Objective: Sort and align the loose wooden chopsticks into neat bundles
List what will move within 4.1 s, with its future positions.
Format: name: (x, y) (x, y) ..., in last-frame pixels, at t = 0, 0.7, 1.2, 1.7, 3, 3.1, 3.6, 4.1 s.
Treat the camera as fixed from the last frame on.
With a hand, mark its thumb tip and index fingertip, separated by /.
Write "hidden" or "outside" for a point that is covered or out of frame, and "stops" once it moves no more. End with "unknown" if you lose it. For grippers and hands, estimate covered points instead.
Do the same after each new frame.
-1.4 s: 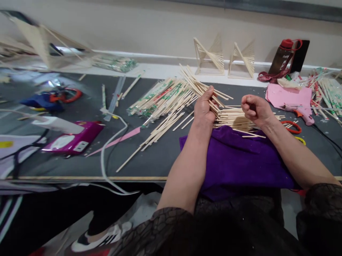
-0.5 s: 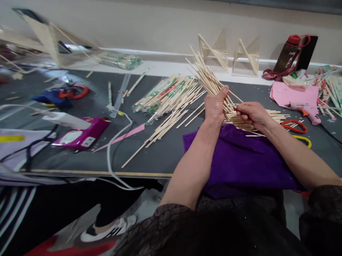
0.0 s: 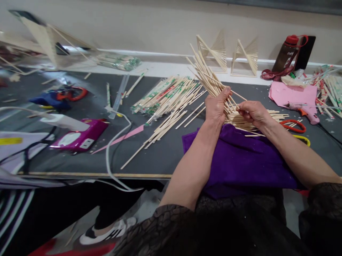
bundle of wooden chopsticks: (212, 85) (211, 95) (212, 96) (232, 89) (241, 104) (241, 106) (239, 102) (238, 100)
left hand: (227, 82)/(225, 86) (218, 81)/(220, 87) (219, 88)/(221, 89) (238, 104)/(235, 102) (247, 115)/(245, 111) (247, 112)/(245, 110) (246, 111)/(241, 108) (244, 110)/(239, 105)
right hand: (239, 108)/(241, 110) (245, 100)/(246, 103) (244, 104)/(241, 105) (241, 97)/(242, 100) (257, 90)/(257, 92) (256, 91)/(255, 90) (256, 92)/(257, 94) (258, 95)/(255, 97)

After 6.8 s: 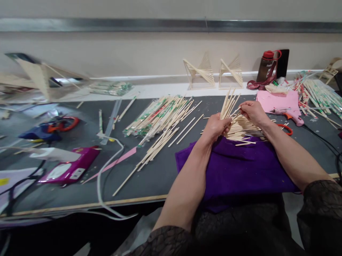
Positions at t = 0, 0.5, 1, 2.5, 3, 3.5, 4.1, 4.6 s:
bundle of wooden chopsticks: (227, 112) (226, 112) (227, 111) (222, 114) (226, 116) (225, 116) (214, 112) (217, 114)
left hand: (231, 120)/(229, 120) (230, 119)/(228, 120) (230, 120)/(229, 119) (232, 118)/(230, 113) (235, 117)/(233, 117) (235, 117)/(233, 118) (226, 110)/(220, 112) (229, 112)/(223, 113)
right hand: (241, 109)/(238, 109) (233, 111)/(232, 114) (231, 110)/(233, 115) (242, 104)/(240, 105) (232, 107)/(236, 110) (241, 97)/(245, 105) (226, 116)/(229, 121) (229, 119)/(232, 122)

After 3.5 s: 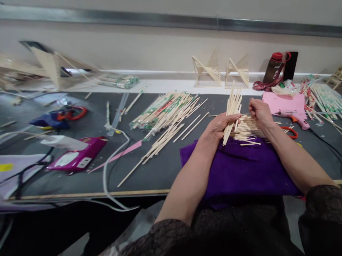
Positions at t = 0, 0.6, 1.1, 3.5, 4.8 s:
bundle of wooden chopsticks: (232, 115) (221, 111) (224, 112) (228, 115) (238, 103)
left hand: (242, 117)/(240, 117) (233, 109)/(227, 111) (236, 111)/(229, 112) (236, 113)/(236, 114) (240, 115)/(240, 111)
right hand: (249, 97)/(251, 106) (233, 115)/(235, 120) (236, 118)/(238, 122) (281, 84)/(280, 80) (246, 100)/(246, 94)

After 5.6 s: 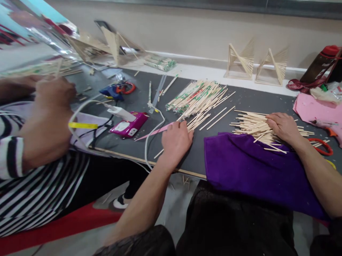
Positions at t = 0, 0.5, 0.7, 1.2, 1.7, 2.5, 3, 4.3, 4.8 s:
bunch of long wooden chopsticks: (191, 125) (206, 118) (214, 110) (219, 113) (224, 107) (228, 104) (229, 105) (202, 94) (201, 75)
left hand: (193, 130)/(188, 125) (201, 124)/(203, 125) (210, 116)/(212, 118) (218, 122)/(221, 118) (220, 114)/(220, 111) (232, 109)/(227, 106) (234, 108)/(227, 106) (206, 101)/(204, 96) (205, 81)/(199, 77)

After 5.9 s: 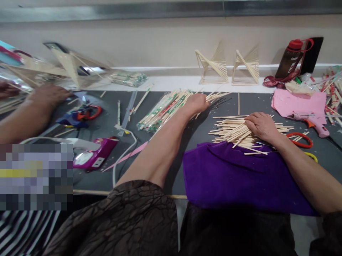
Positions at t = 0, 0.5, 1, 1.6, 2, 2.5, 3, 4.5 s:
bunch of long wooden chopsticks: (207, 100) (193, 81) (193, 78) (193, 111) (188, 112) (182, 111) (184, 110) (138, 91)
single wooden chopstick: (239, 104) (239, 104) (239, 104) (218, 102) (220, 126) hidden hidden hidden
left hand: (208, 103)/(205, 102) (202, 88)/(200, 80) (204, 84)/(196, 76) (200, 101)/(199, 102) (196, 102)/(193, 105) (192, 100)/(189, 105) (193, 103)/(190, 106) (149, 82)/(153, 90)
right hand: (247, 121)/(245, 122) (247, 121)/(245, 122) (252, 114)/(249, 111) (221, 105)/(222, 109) (217, 108)/(219, 110) (227, 109)/(226, 111) (247, 98)/(249, 98) (248, 102)/(251, 103)

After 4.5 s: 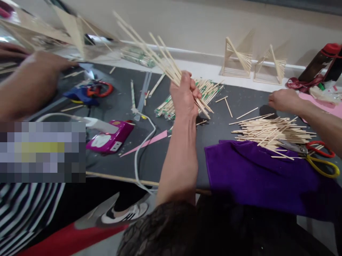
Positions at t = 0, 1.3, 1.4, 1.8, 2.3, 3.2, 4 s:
bunch of long wooden chopsticks: (174, 77) (171, 96) (169, 93) (157, 98) (181, 94) (250, 110) (271, 115)
left hand: (185, 69)/(189, 78) (182, 104)/(179, 109) (183, 100)/(179, 104) (173, 90)/(174, 101) (191, 86)/(191, 86) (260, 113)/(261, 112) (274, 127)/(267, 129)
right hand: (271, 102)/(272, 104) (217, 109)/(215, 111) (212, 113)/(210, 115) (198, 121)/(200, 121) (230, 105)/(229, 107) (269, 114)/(266, 112) (287, 102)/(282, 105)

